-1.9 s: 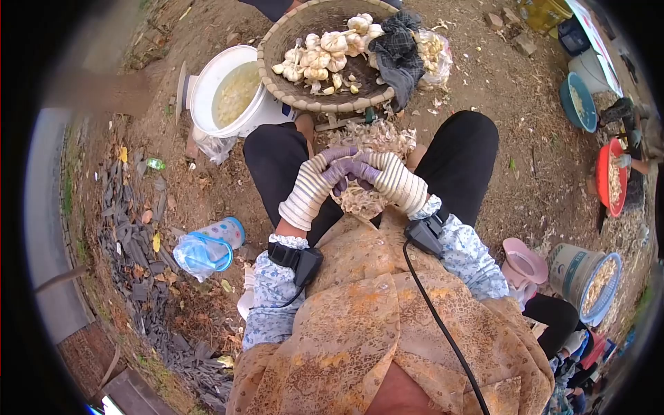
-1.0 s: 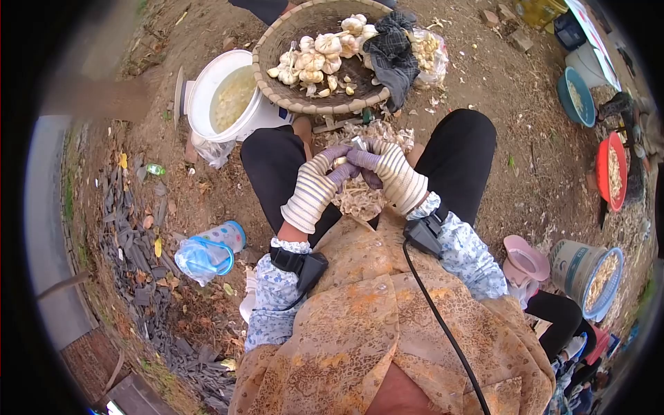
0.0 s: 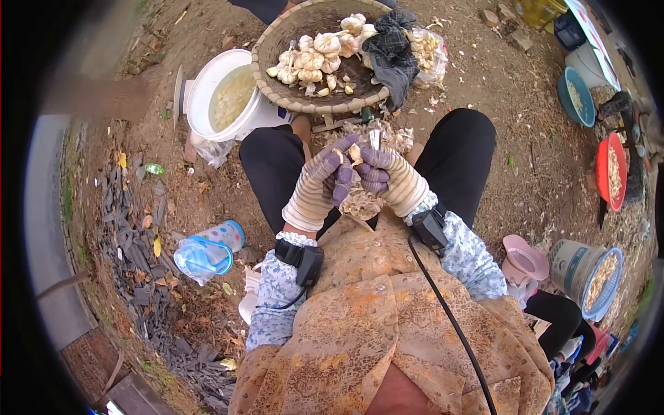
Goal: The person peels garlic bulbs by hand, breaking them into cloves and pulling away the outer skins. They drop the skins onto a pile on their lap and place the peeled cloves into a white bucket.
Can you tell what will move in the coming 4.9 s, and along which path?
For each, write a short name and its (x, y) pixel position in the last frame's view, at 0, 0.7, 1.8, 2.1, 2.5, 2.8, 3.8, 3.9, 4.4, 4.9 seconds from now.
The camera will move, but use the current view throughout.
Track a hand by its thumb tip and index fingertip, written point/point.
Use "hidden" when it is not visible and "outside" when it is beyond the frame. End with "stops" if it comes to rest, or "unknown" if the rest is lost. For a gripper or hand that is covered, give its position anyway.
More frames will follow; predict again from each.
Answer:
small metal knife: (375, 140) (350, 154) (354, 155) (361, 145) (360, 147) (375, 140) hidden hidden (362, 139) hidden
garlic clove: (340, 157) (337, 156) (332, 160) (343, 158) (280, 129) (249, 117) hidden hidden hidden hidden
left hand: (339, 157)/(355, 146) (333, 158)/(338, 146) (327, 159)/(333, 153) (340, 163)/(345, 153) (341, 158)/(349, 157) (240, 117)/(248, 111) (307, 132)/(343, 122) (317, 135)/(348, 124) (348, 156)/(349, 143) (327, 149)/(330, 140)
right hand: (366, 151)/(360, 154) (347, 162)/(349, 157) (367, 154)/(357, 173) (355, 156)/(352, 160) (354, 159)/(354, 163) (366, 152)/(364, 152) (339, 162)/(340, 151) (339, 165)/(342, 153) (350, 141)/(349, 151) (348, 156)/(350, 155)

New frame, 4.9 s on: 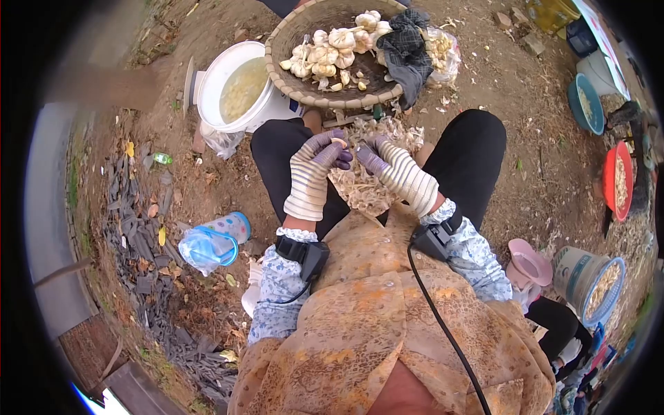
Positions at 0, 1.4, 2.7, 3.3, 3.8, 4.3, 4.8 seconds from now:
small metal knife: hidden hidden hidden (365, 138) (376, 136) (385, 129) (345, 107)
garlic clove: (339, 142) (341, 154) (350, 153) (346, 147) (357, 150) (335, 128) hidden
left hand: (340, 144)/(343, 135) (337, 144)/(348, 141) (345, 158)/(356, 142) (348, 153)/(347, 138) (348, 144)/(359, 142) (329, 123)/(340, 124) (264, 100)/(268, 98)
right hand: (361, 152)/(362, 151) (355, 167)/(355, 164) (358, 163)/(359, 162) (360, 147)/(358, 156) (366, 147)/(368, 155) (372, 137)/(373, 139) (342, 124)/(346, 114)

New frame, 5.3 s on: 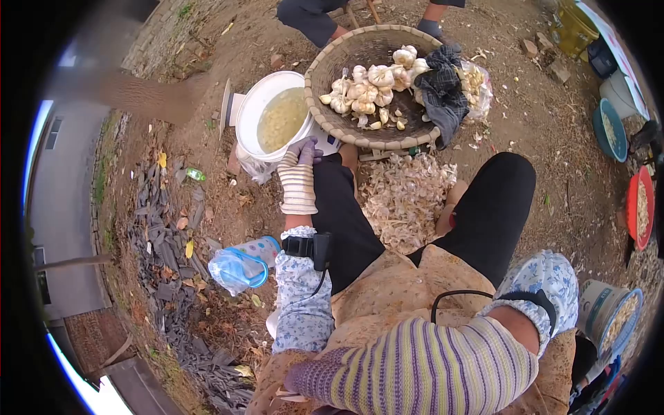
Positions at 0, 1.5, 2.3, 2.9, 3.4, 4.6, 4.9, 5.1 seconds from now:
small metal knife: hidden hidden (396, 137) (425, 172) (414, 181) (417, 175) (416, 169) (422, 165)
garlic clove: (400, 126) hidden (388, 151) (402, 186) (383, 183) (392, 181) (395, 181) (381, 169)
left hand: (310, 142)/(314, 137) (337, 112)/(344, 113) (380, 151)/(386, 144) (401, 194)/(400, 174) (376, 185)/(384, 173) (384, 178)/(392, 174) (386, 177)/(394, 177) (372, 164)/(382, 165)
right hand: (294, 378)/(281, 352) (395, 123)/(398, 122) (390, 149)/(388, 144) (418, 190)/(408, 186) (404, 197)/(400, 185) (401, 184)/(400, 183) (407, 183)/(403, 184) (411, 176)/(409, 180)

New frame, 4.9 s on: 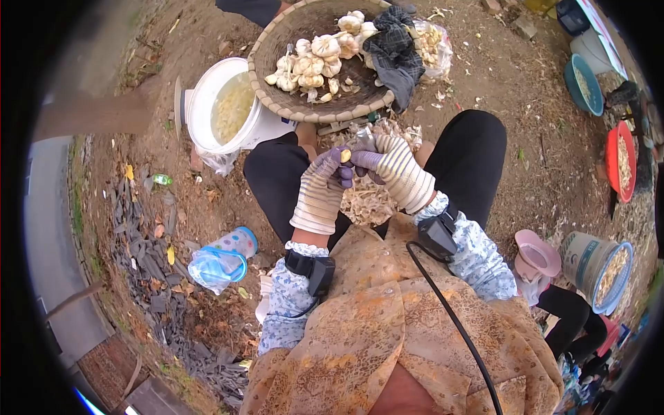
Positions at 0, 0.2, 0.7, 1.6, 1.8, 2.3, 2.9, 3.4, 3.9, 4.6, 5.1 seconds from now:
small metal knife: (365, 140) (372, 134) (393, 122) (396, 115) (373, 138) (350, 165) hidden hidden hidden (349, 181) (358, 156)
garlic clove: (345, 156) (330, 144) hidden hidden hidden hidden hidden hidden hidden hidden hidden
garlic clove: (326, 98) (326, 98) hidden hidden (340, 140) (342, 170) (336, 176) (346, 173) (323, 165) (333, 188) (343, 177)
left hand: (334, 153)/(344, 151) (318, 141)/(331, 140) (324, 93)/(320, 86) (370, 131)/(376, 126) (329, 133)/(349, 134) (335, 155)/(346, 155) (337, 162)/(349, 167) (334, 159)/(351, 158) (336, 164)/(334, 155) (340, 197)/(346, 178) (354, 183)/(351, 159)
right hand: (356, 156)/(353, 158) (361, 148)/(360, 152) (381, 130)/(379, 133) (382, 125)/(376, 126) (361, 149)/(361, 143) (351, 178)/(356, 169) (352, 187)/(350, 178) (354, 179)/(351, 185) (358, 179)/(360, 186) (354, 191)/(361, 185) (356, 173)/(351, 173)

